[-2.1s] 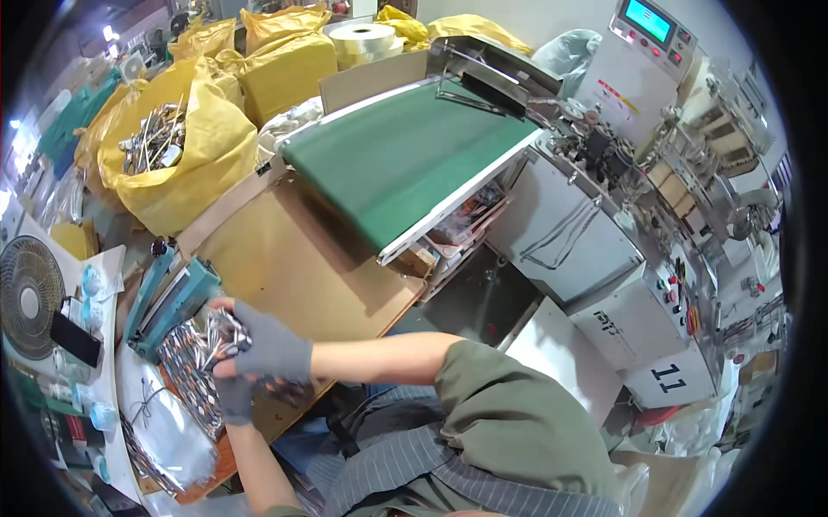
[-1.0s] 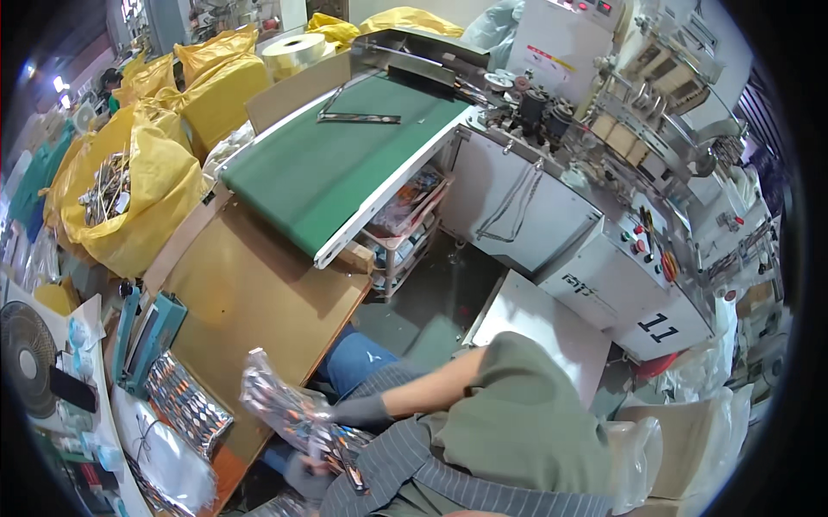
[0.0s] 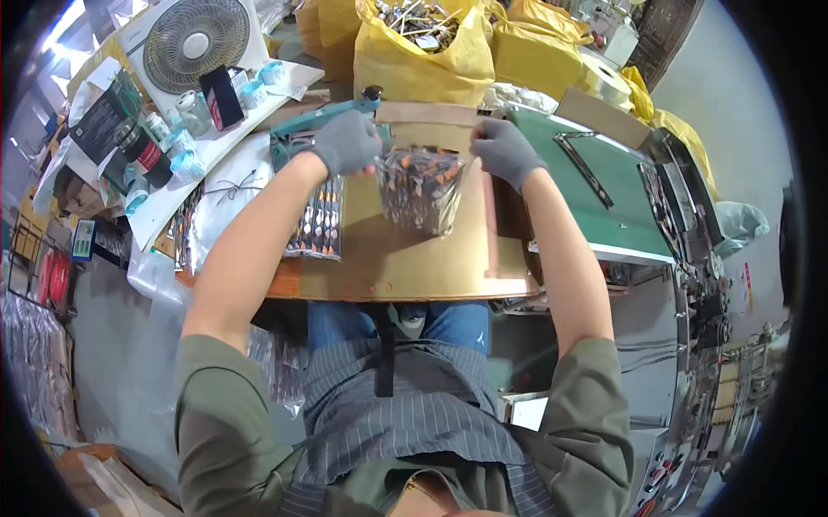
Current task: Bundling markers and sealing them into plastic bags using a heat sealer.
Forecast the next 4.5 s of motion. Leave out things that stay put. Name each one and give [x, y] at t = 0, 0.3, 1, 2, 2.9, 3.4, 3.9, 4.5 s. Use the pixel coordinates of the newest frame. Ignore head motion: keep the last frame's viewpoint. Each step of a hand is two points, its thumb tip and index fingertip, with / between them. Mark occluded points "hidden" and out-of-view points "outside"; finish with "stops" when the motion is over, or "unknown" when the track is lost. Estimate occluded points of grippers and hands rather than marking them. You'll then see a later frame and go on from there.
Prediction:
clear bag of patterned stick packets: [420, 190] [412, 175] [338, 186] [315, 197] [311, 203] stops
handful of crumpled patterned wrappers: hidden hidden hidden [425, 203] [404, 252] [390, 303] [362, 304] [349, 281]
left hand: [376, 139]/[377, 153] [387, 132]/[390, 138] [338, 169]/[338, 166] [317, 184]/[317, 198] [405, 268]/[413, 284] [380, 341]/[377, 343] [354, 332]/[356, 349] [348, 298]/[355, 311]
right hand: [478, 137]/[477, 139] [488, 123]/[492, 118] [350, 81]/[367, 82] [435, 228]/[441, 225] [437, 317]/[435, 304] [446, 316]/[449, 328] [400, 298]/[392, 301] [397, 324]/[402, 304]

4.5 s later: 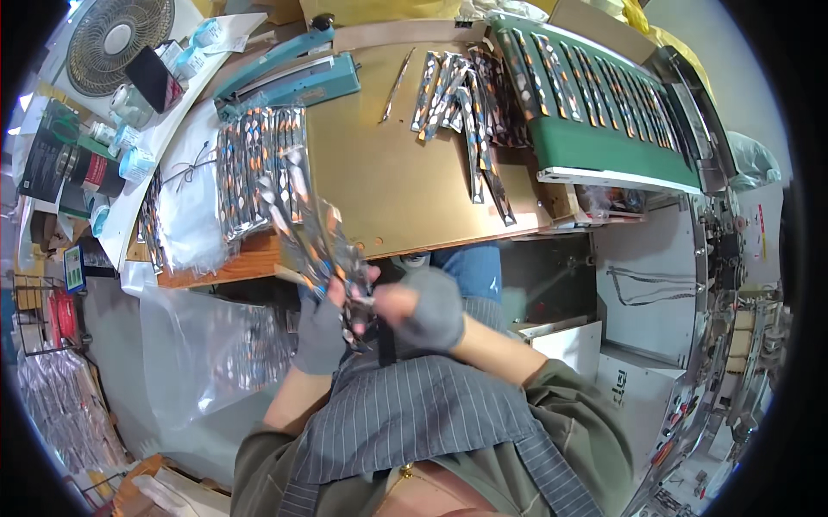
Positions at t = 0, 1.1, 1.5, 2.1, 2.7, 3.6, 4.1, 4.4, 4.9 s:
handful of crumpled patterned wrappers: [326, 258] [399, 247] [412, 260] [401, 251] [395, 241] [431, 165] [489, 208] [517, 231] [314, 179]
bare wooden chopsticks: hidden [456, 203] [470, 189] [462, 149] [471, 151] hidden hidden [597, 191] [550, 126]
left hand: [330, 278]/[343, 289] [367, 276]/[379, 300] [399, 269]/[405, 288] [387, 262]/[383, 250] [366, 248]/[366, 252] [428, 162]/[428, 181] [463, 171]/[457, 176] [485, 261]/[481, 263] [328, 220]/[322, 210]
right hand: [392, 301]/[394, 278] [427, 222]/[419, 248] [468, 206]/[457, 198] [458, 169]/[441, 164] [476, 157]/[462, 175] [714, 351]/[715, 355] [730, 305]/[736, 299] [587, 186]/[569, 188] [490, 86]/[497, 90]

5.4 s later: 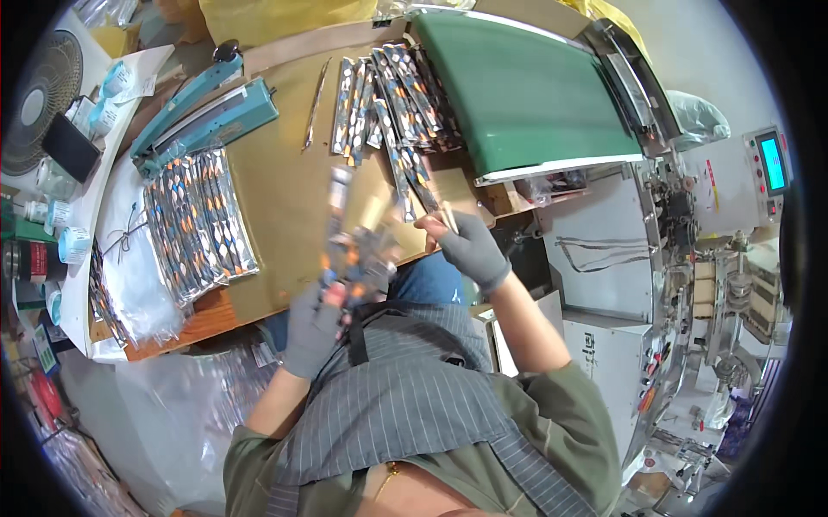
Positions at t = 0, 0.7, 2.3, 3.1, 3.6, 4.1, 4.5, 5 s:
handful of crumpled patterned wrappers: [353, 252] [373, 251] [287, 176] [175, 257] [108, 150] outside hidden hidden
bare wooden chopsticks: [449, 217] [410, 99] hidden hidden hidden hidden hidden hidden
bundle of patterned stick packets: [388, 110] [388, 110] [388, 110] [388, 110] [388, 110] [388, 110] [361, 105] [336, 181]
loose batch of patterned stick packets: hidden [640, 109] [640, 109] [581, 62] [559, 64] [567, 81] [530, 73] [530, 73]
left hand: [331, 283]/[340, 287] [387, 300]/[375, 295] [320, 200]/[320, 222] [204, 293]/[195, 283] [113, 165]/[140, 172] outside [353, 112]/[313, 108] [349, 183]/[334, 185]
right hand: [427, 224]/[421, 233] [426, 108]/[430, 110] [664, 315]/[675, 317] [448, 67]/[446, 31] [537, 70]/[551, 59] [544, 80]/[562, 71] [363, 90]/[403, 69] [346, 190]/[350, 184]

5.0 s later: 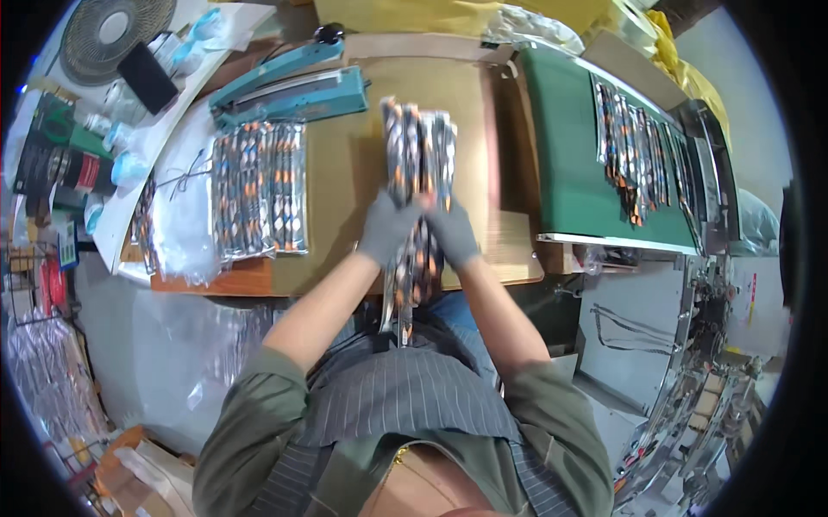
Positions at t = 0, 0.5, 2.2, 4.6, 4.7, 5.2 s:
bundle of patterned stick packets: [418, 194] [397, 217] [373, 319] [349, 189] [354, 193] [369, 216]
clear plastic bag: hidden hidden [192, 257] [352, 183] [353, 189] [353, 219]
left hand: [431, 200]/[413, 194] [402, 227]/[403, 207] [181, 236]/[179, 234] [362, 219]/[352, 221] [339, 232]/[331, 231] [318, 188]/[324, 209]
right hand: [424, 204]/[428, 197] [410, 210]/[399, 191] [334, 254]/[322, 252] unknown

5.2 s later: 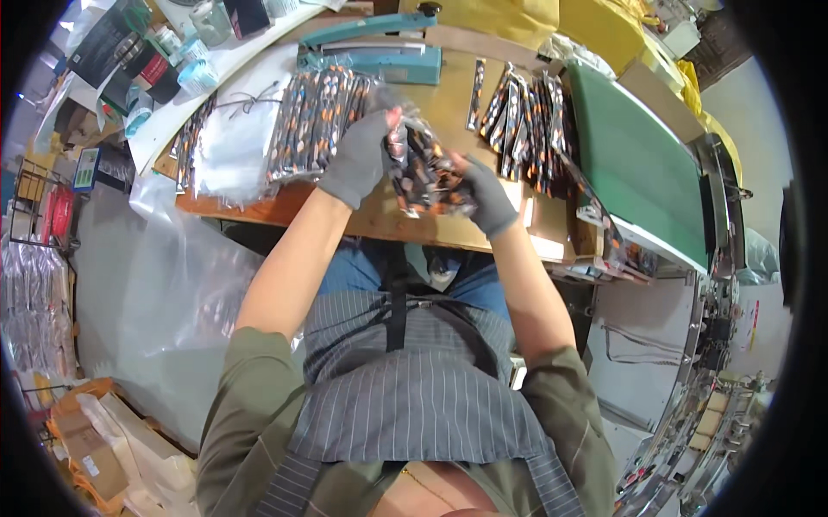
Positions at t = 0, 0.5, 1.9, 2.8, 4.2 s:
bundle of patterned stick packets: [422, 165] [438, 192] [356, 148] [370, 125] [382, 167]
clear plastic bag: [414, 153] [427, 189] [355, 153] [369, 133] [382, 165]
left hand: [396, 111]/[397, 130] [379, 144]/[390, 152] [311, 139]/[332, 117] [325, 131]/[336, 117] [333, 151]/[337, 141]
right hand: [458, 159]/[444, 154] [493, 185]/[474, 172] [386, 171]/[396, 159] [425, 104]/[433, 99] [432, 178]/[437, 174]

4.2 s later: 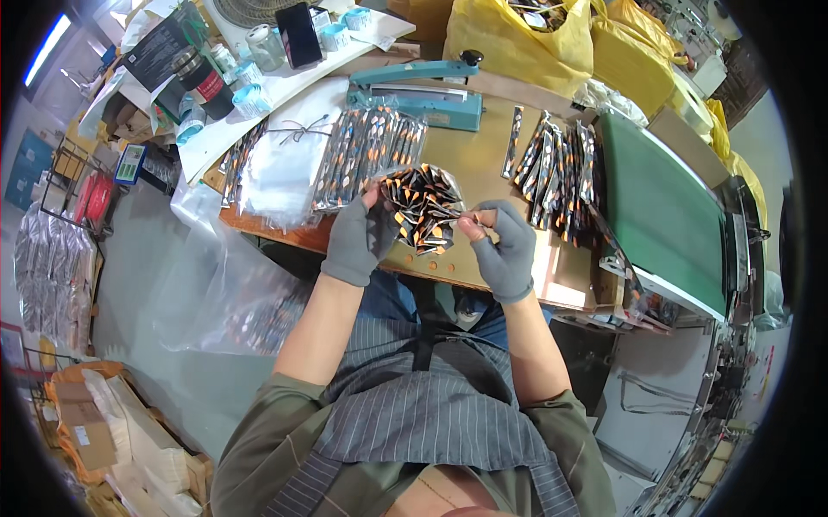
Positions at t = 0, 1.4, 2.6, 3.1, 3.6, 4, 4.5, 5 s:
bundle of patterned stick packets: [422, 209] [440, 183] [440, 183] [444, 196] [492, 163] [494, 169] [465, 187] [438, 194]
clear plastic bag: [422, 207] [440, 178] [440, 178] [443, 187] [492, 168] [494, 169] [465, 187] [438, 188]
single patterned stick packet: hidden [245, 151] [456, 289] [481, 241] hidden hidden hidden hidden
left hand: [379, 190]/[383, 181] [243, 167]/[240, 169] [426, 293]/[426, 284] [469, 221]/[468, 217] [432, 120]/[432, 122] [456, 107]/[459, 107] [484, 108]/[486, 103] [445, 153]/[442, 150]
right hand: [467, 225]/[472, 221] [523, 261]/[517, 258] [442, 316]/[440, 317] [489, 261]/[501, 246] [537, 131]/[537, 129] [562, 141]/[563, 140] [504, 144]/[510, 123] [486, 58]/[500, 65]

